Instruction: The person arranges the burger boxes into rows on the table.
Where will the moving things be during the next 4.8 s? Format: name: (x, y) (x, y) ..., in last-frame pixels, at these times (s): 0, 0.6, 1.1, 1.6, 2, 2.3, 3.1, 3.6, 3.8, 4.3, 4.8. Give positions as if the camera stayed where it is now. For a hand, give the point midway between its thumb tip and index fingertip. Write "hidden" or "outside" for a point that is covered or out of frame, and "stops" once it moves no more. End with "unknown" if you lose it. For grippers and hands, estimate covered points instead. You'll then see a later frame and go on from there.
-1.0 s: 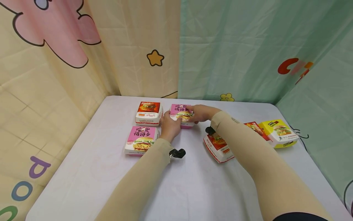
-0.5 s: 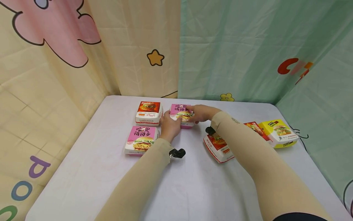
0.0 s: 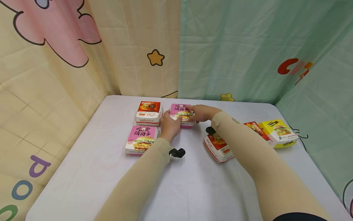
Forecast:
left hand: (173, 114) (173, 113) (179, 112) (188, 112) (201, 120) (209, 131) (217, 142) (217, 143) (217, 143) (215, 143) (208, 141)
right hand: (186, 114) (187, 113) (192, 107) (204, 106) (215, 114) (221, 122) (224, 137) (223, 140) (223, 139) (222, 140) (215, 141)

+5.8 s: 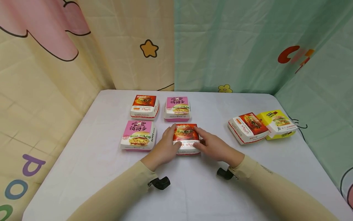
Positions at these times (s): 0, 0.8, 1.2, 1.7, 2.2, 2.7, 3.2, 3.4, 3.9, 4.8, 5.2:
red and white burger box: (186, 138) (179, 136) stops
left hand: (178, 133) (170, 130) unknown
right hand: (192, 136) (185, 134) stops

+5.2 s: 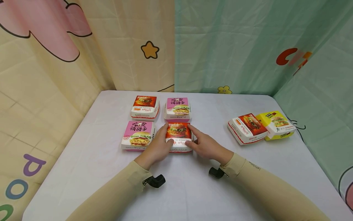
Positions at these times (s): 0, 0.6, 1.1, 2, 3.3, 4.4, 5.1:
right hand: (185, 134) (185, 134) (185, 134) (185, 135) (197, 128) (241, 120) (257, 126)

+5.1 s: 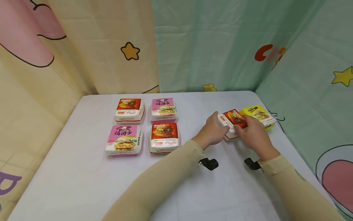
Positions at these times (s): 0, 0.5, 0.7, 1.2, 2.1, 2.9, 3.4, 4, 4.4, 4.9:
red and white burger box: (232, 123) (232, 123) (231, 123) (229, 123) (226, 123) (218, 119) (215, 118) (211, 115) (209, 114) (206, 112)
left hand: (221, 118) (221, 114) (222, 117) (219, 118) (217, 119) (208, 116) (206, 115) (203, 115) (201, 114) (198, 113)
right hand: (240, 121) (241, 123) (239, 124) (236, 126) (234, 125) (224, 123) (220, 123) (218, 121) (216, 119) (213, 117)

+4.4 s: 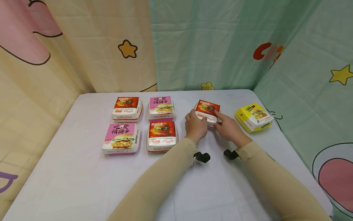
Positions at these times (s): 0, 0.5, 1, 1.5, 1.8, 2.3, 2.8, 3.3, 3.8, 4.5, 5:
red and white burger box: (207, 112) (204, 111) (202, 110) (200, 109) (199, 108) (197, 107) stops
left hand: (199, 113) (196, 112) (195, 111) (193, 111) (192, 111) (190, 110) stops
right hand: (214, 117) (211, 115) (208, 113) (206, 111) (205, 110) (204, 109) stops

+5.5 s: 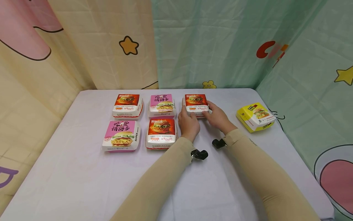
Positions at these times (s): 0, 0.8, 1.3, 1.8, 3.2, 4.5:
right hand: (204, 106) (204, 106) (204, 106) (204, 106) (207, 106) (248, 100)

